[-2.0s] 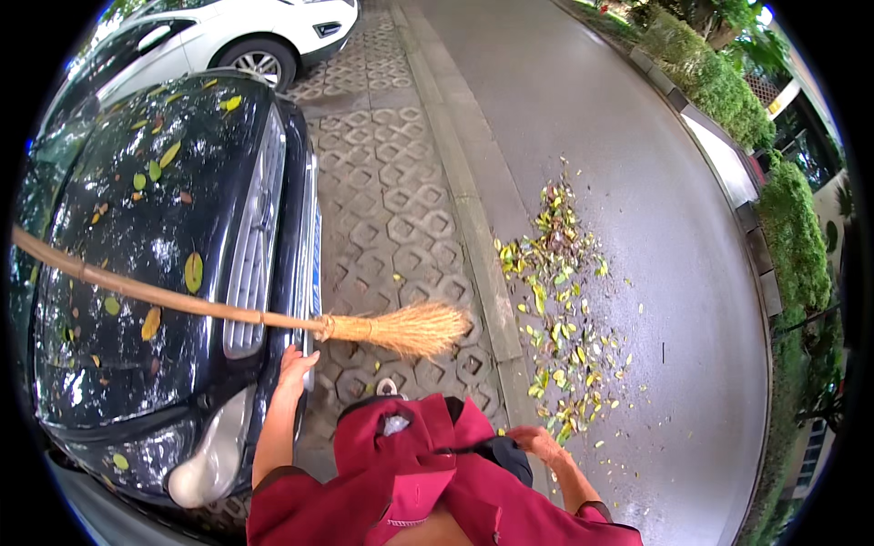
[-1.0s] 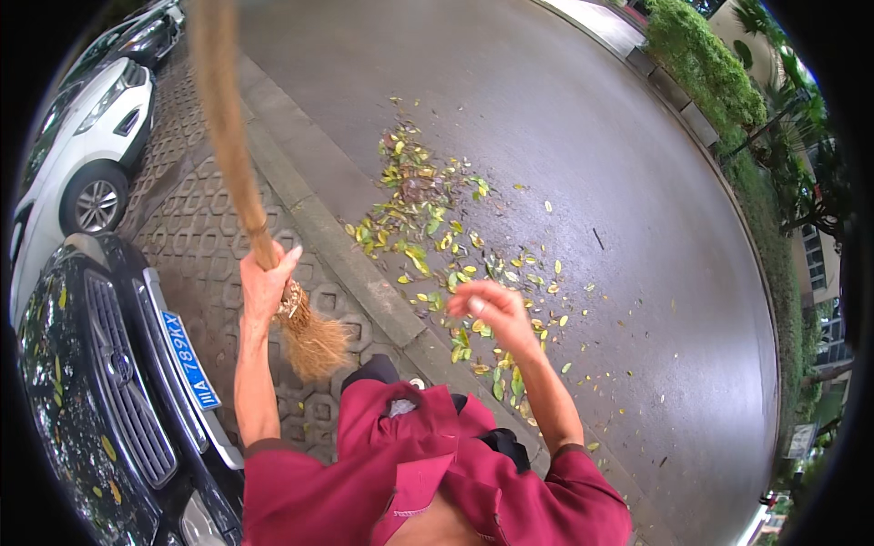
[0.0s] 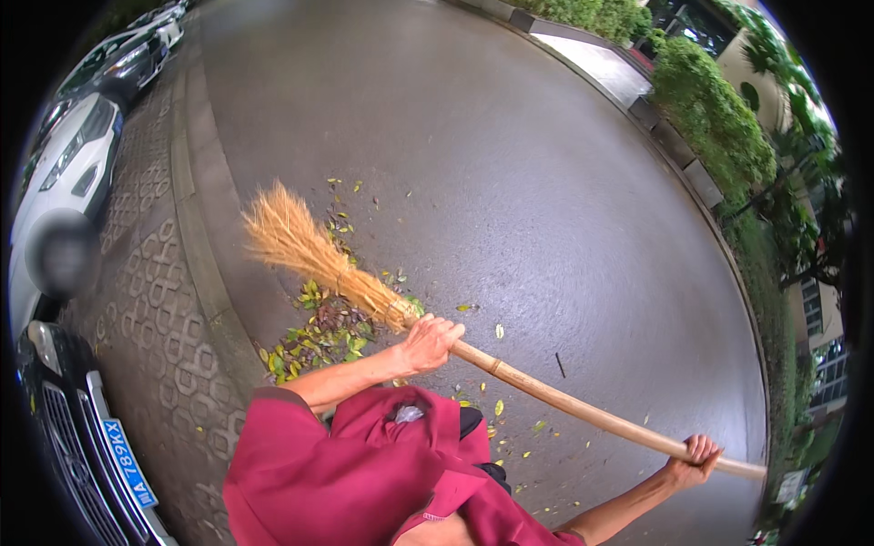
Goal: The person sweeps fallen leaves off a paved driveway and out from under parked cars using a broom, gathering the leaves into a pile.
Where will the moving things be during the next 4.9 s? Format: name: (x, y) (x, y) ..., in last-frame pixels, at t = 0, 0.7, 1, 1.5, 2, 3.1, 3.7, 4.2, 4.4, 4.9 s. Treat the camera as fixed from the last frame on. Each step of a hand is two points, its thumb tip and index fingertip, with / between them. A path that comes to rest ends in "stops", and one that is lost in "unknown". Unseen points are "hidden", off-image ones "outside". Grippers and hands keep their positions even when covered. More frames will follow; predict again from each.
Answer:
straw broom with bamboo handle: (471, 355) (463, 117) (457, 140) (508, 140) (433, 128) (356, 175) (481, 208) (536, 122) (540, 158) (567, 257)
left hand: (445, 343)/(451, 337) (454, 142)/(453, 140) (447, 180)/(448, 179) (488, 197)/(484, 195) (410, 158)/(411, 155) (348, 204)/(343, 202) (466, 275)/(464, 275) (529, 134)/(529, 133) (532, 172)/(532, 171) (541, 316)/(540, 315)
right hand: (722, 449)/(710, 457) (639, 134)/(637, 150) (579, 66)/(586, 73) (556, 37)/(560, 42) (543, 50)/(551, 61) (453, 38)/(460, 48) (497, 77)/(507, 87) (659, 99)/(660, 108) (639, 88)/(643, 99) (584, 140)/(590, 146)

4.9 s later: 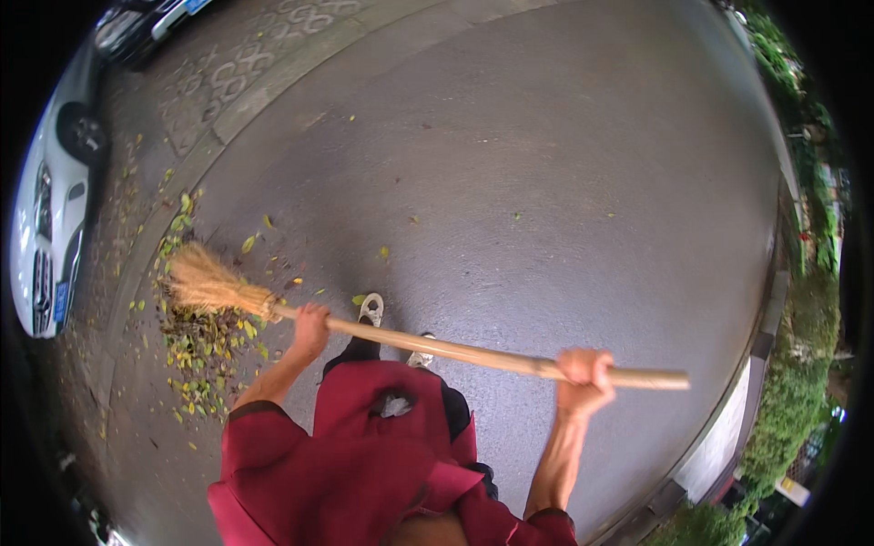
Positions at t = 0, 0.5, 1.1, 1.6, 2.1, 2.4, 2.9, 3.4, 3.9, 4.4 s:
straw broom with bamboo handle: (376, 334) (483, 275) (298, 409) (495, 462) (264, 455) (258, 477) (290, 448) (250, 503) (392, 545) (307, 537)
left hand: (327, 319)/(329, 317) (485, 262)/(485, 262) (294, 381)/(294, 378) (500, 453)/(499, 451) (257, 423)/(259, 422) (258, 451)/(257, 451) (317, 410)/(316, 412) (238, 466)/(238, 466) (412, 513)/(410, 515) (298, 506)/(298, 507)
right hand: (603, 362)/(595, 382) (617, 521)/(586, 528) (527, 492)/(513, 501) outside (354, 528)/(361, 534) outside outside outside outside outside

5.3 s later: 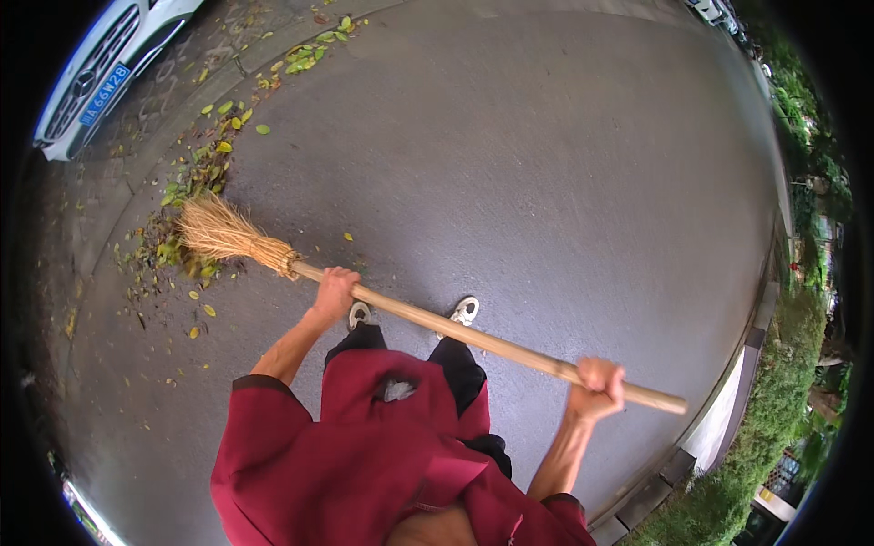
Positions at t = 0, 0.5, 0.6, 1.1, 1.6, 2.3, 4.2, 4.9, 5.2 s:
straw broom with bamboo handle: (385, 303) (514, 183) (461, 179) (442, 37) outside outside outside outside outside
left hand: (357, 290)/(359, 287) (511, 192)/(512, 188) (445, 195)/(447, 188) (438, 62)/(440, 57) (423, 37)/(424, 32) (511, 5)/(512, 1) outside outside outside
right hand: (625, 372)/(609, 391) (753, 396)/(722, 410) (733, 269)/(713, 299) (753, 118)/(742, 127) outside unknown

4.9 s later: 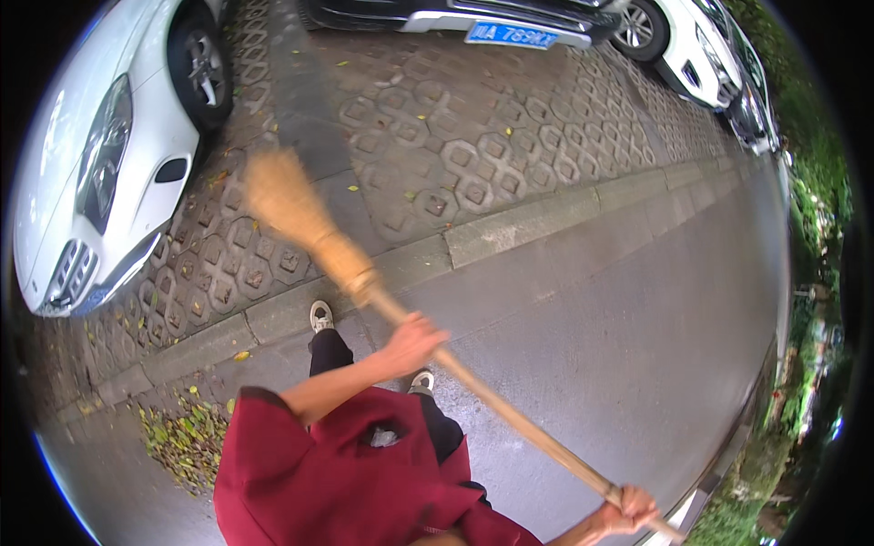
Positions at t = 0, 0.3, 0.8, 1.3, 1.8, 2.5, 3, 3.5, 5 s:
straw broom with bamboo handle: (445, 359) (551, 281) (264, 283) (328, 414) (253, 394) (257, 514) outside outside outside
left hand: (435, 349)/(438, 344) (544, 268)/(546, 266) (270, 290)/(268, 284) (329, 401)/(323, 396) (275, 371)/(274, 368) (258, 500)/(256, 499) outside (234, 531)/(234, 531) outside
right hand: (656, 508)/(637, 510) (604, 515)/(594, 506) (437, 309)/(436, 314) (562, 517)/(550, 518) outside outside outside outside unknown

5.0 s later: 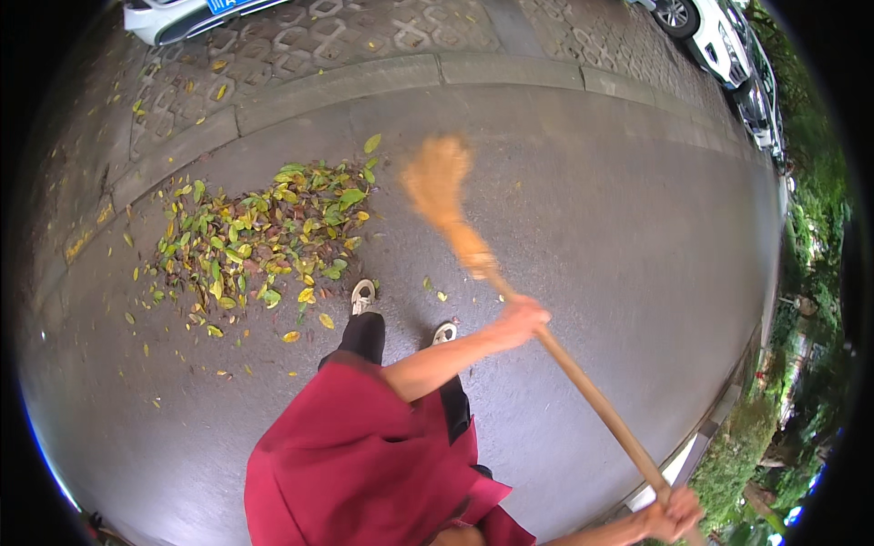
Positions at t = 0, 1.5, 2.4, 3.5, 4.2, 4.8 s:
straw broom with bamboo handle: (546, 339) (426, 482) (427, 419) outside (342, 543) outside
left hand: (536, 330)/(534, 327) (397, 444)/(398, 444) (425, 380)/(426, 381) outside (319, 506)/(320, 506) outside
right hand: (691, 526)/(674, 527) outside outside outside outside outside

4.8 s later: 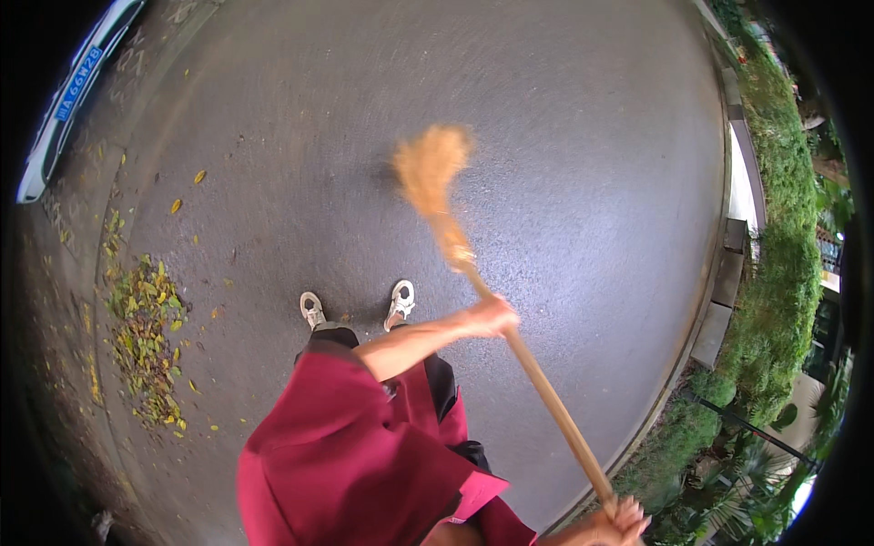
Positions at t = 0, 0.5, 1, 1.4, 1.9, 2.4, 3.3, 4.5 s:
straw broom with bamboo handle: (516, 343) (275, 323) (384, 354) (198, 375) (152, 295) (139, 199) (88, 246) (65, 173)
left hand: (506, 329)/(500, 326) (263, 314)/(261, 312) (390, 350)/(386, 345) (209, 363)/(208, 362) (189, 277)/(187, 275) (157, 197)/(152, 197) (111, 261)/(109, 261) (72, 169)/(69, 170)
right hand: (646, 518)/(629, 524) (504, 308)/(504, 326) (740, 439)/(715, 453) (337, 349)/(364, 372) (102, 198)/(133, 240) unknown

